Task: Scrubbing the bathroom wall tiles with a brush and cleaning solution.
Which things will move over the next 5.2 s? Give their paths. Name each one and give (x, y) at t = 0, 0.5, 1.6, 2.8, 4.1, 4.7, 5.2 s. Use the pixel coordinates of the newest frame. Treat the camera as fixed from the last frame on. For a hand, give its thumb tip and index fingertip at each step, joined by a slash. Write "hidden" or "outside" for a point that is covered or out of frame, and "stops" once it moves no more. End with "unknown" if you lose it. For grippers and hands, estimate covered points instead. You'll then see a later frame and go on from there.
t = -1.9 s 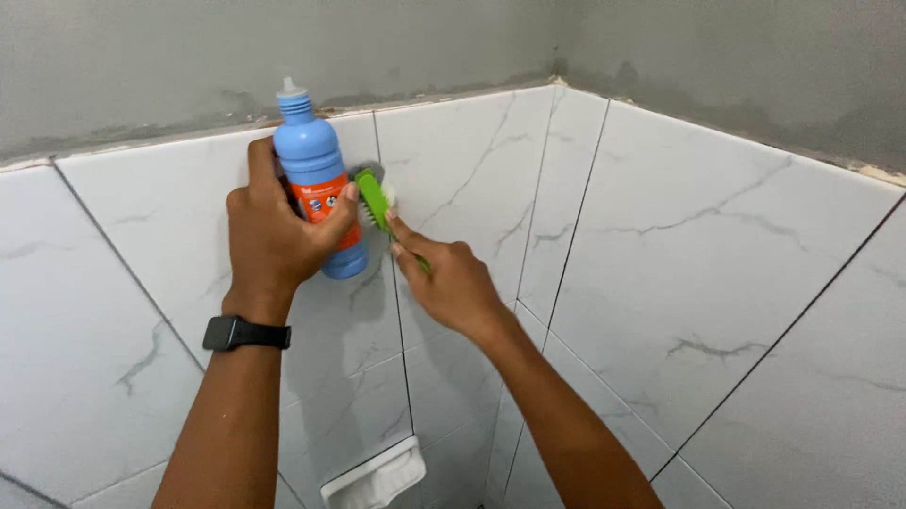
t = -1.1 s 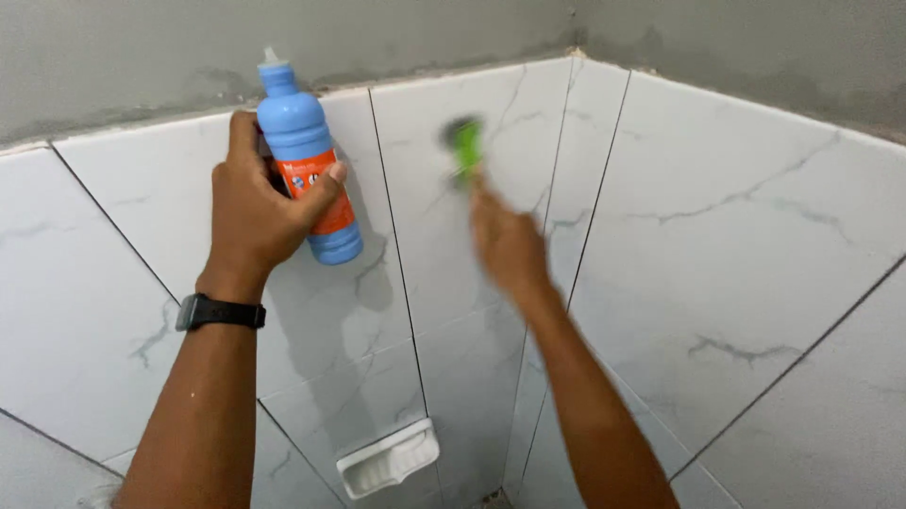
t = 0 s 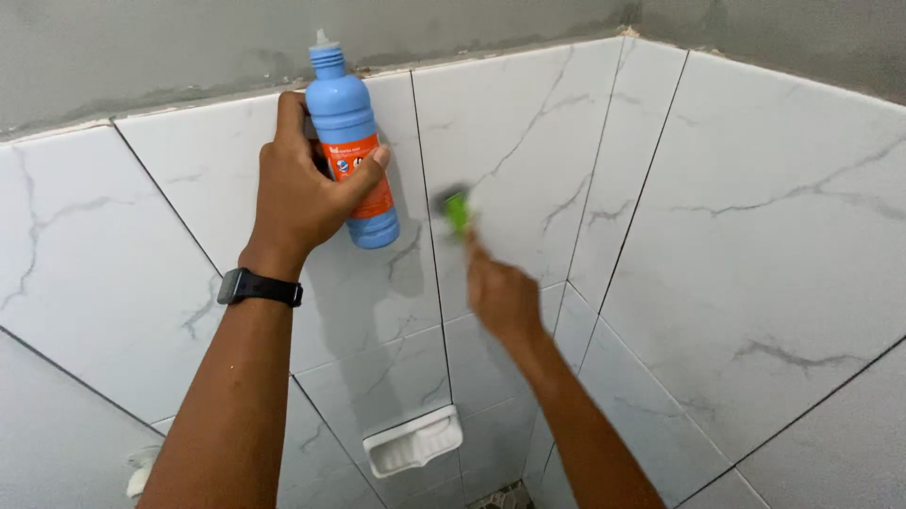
blue cleaner bottle with orange label: (350, 147) (355, 152) (338, 143) (364, 163) (311, 179) (312, 176) (333, 166)
green scrub brush: (462, 223) (463, 292) (429, 103) (615, 89) (521, 275) (520, 304) (523, 299)
left hand: (386, 153)/(336, 115) (389, 159)/(339, 122) (377, 148)/(317, 107) (402, 161)/(343, 123) (342, 181)/(297, 144) (349, 175)/(297, 141) (367, 168)/(319, 141)
right hand: (473, 261)/(478, 226) (468, 326)/(480, 291) (427, 150)/(433, 94) (603, 122)/(619, 82) (530, 297)/(530, 258) (533, 334)/(530, 304) (535, 336)/(532, 313)

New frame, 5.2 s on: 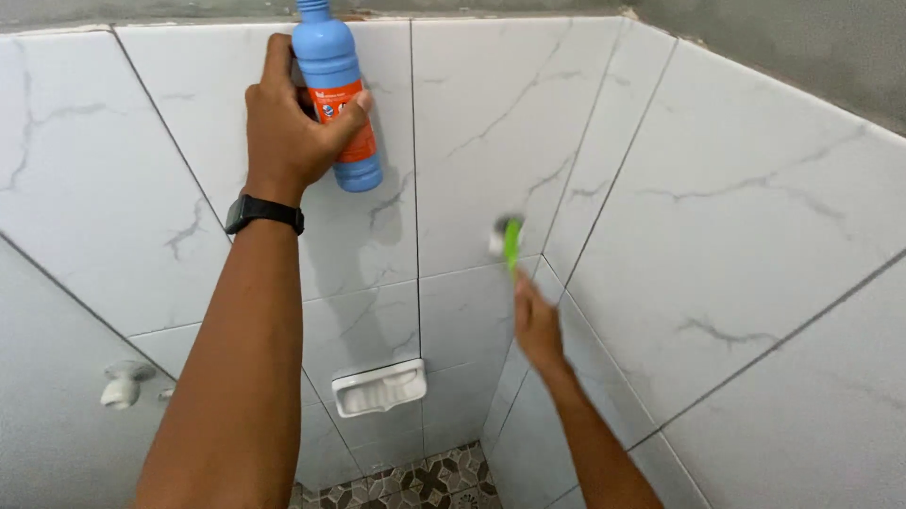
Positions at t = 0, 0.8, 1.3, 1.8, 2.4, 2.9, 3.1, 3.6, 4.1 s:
blue cleaner bottle with orange label: (335, 92) (326, 85) (317, 92) (306, 98) (310, 109) (306, 110) (312, 110) (318, 112) (325, 105)
green scrub brush: (512, 256) (501, 285) (540, 121) (541, 123) (468, 254) (457, 259) (469, 299) (449, 234) (434, 67)
left hand: (369, 98)/(323, 63) (364, 90)/(305, 68) (348, 104)/(305, 71) (340, 110)/(292, 79) (340, 109)/(293, 77) (340, 111)/(292, 78) (345, 105)/(294, 77) (349, 113)/(302, 83) (359, 107)/(309, 69)
right hand: (520, 292)/(520, 271) (513, 288)/(514, 266) (541, 173)/(547, 136) (545, 172)/(544, 149) (472, 293)/(478, 269) (459, 297)/(470, 264) (469, 334)/(479, 308) (450, 279)/(465, 243) (428, 142)/(439, 86)

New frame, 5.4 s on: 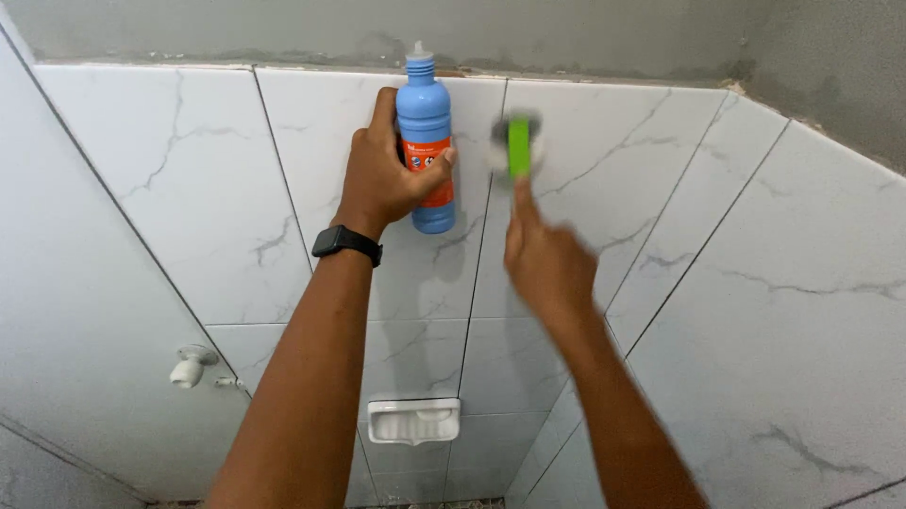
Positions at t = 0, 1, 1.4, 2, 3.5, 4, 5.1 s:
blue cleaner bottle with orange label: (426, 143) (413, 137) (436, 169) (436, 172) (427, 174) (433, 180) (426, 192)
green scrub brush: (520, 165) (600, 101) (639, 220) (665, 157) (612, 145) (606, 208) (576, 342)
left hand: (455, 150)/(419, 97) (439, 144)/(404, 106) (455, 168)/(423, 129) (462, 179)/(422, 151) (455, 178)/(418, 145) (460, 181)/(424, 151) (445, 200)/(415, 169)
right hand: (512, 221)/(526, 176) (591, 157)/(604, 118) (627, 257)/(640, 228) (643, 202)/(665, 164) (604, 190)/(623, 153) (599, 247)/(621, 216) (570, 365)/(584, 343)

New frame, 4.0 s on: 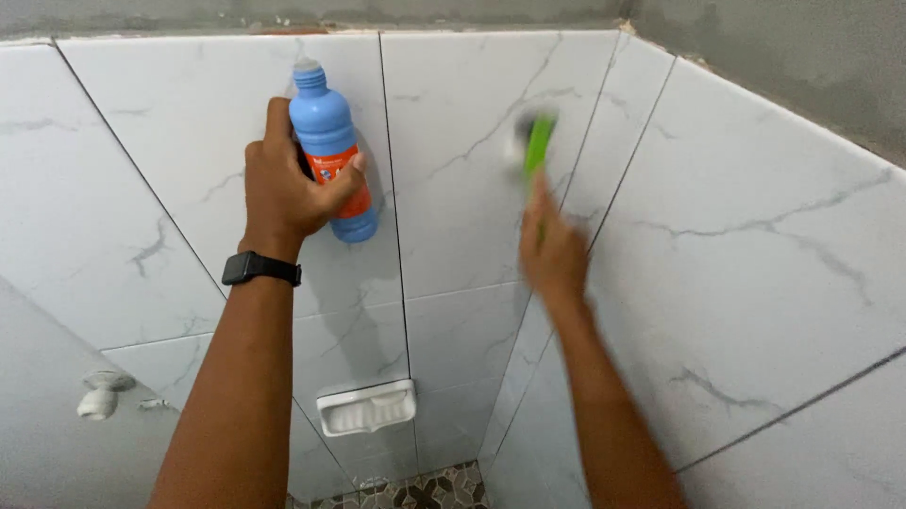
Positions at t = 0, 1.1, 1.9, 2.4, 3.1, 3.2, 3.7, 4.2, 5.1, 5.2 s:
blue cleaner bottle with orange label: (333, 154) (330, 169) (323, 143) (325, 141) (327, 143) (328, 142) (338, 141) (328, 140) (296, 135) (301, 131)
green scrub brush: (535, 163) (523, 301) (518, 317) (586, 66) (571, 72) (553, 105) (533, 173) (465, 313) (420, 269) (400, 162)
left hand: (364, 152)/(316, 121) (354, 175)/(313, 143) (356, 144)/(307, 106) (355, 143)/(306, 110) (360, 147)/(313, 113) (357, 147)/(311, 116) (370, 149)/(319, 121) (361, 144)/(311, 111) (332, 137)/(277, 98) (337, 134)/(282, 98)
right hand: (532, 205)/(551, 170) (518, 325)/(531, 302) (513, 337)/(524, 319) (570, 115)/(592, 80) (558, 131)/(577, 94) (539, 155)/(558, 114) (530, 216)/(545, 181) (467, 343)/(474, 318) (422, 311)/(433, 271) (396, 218)/(409, 169)

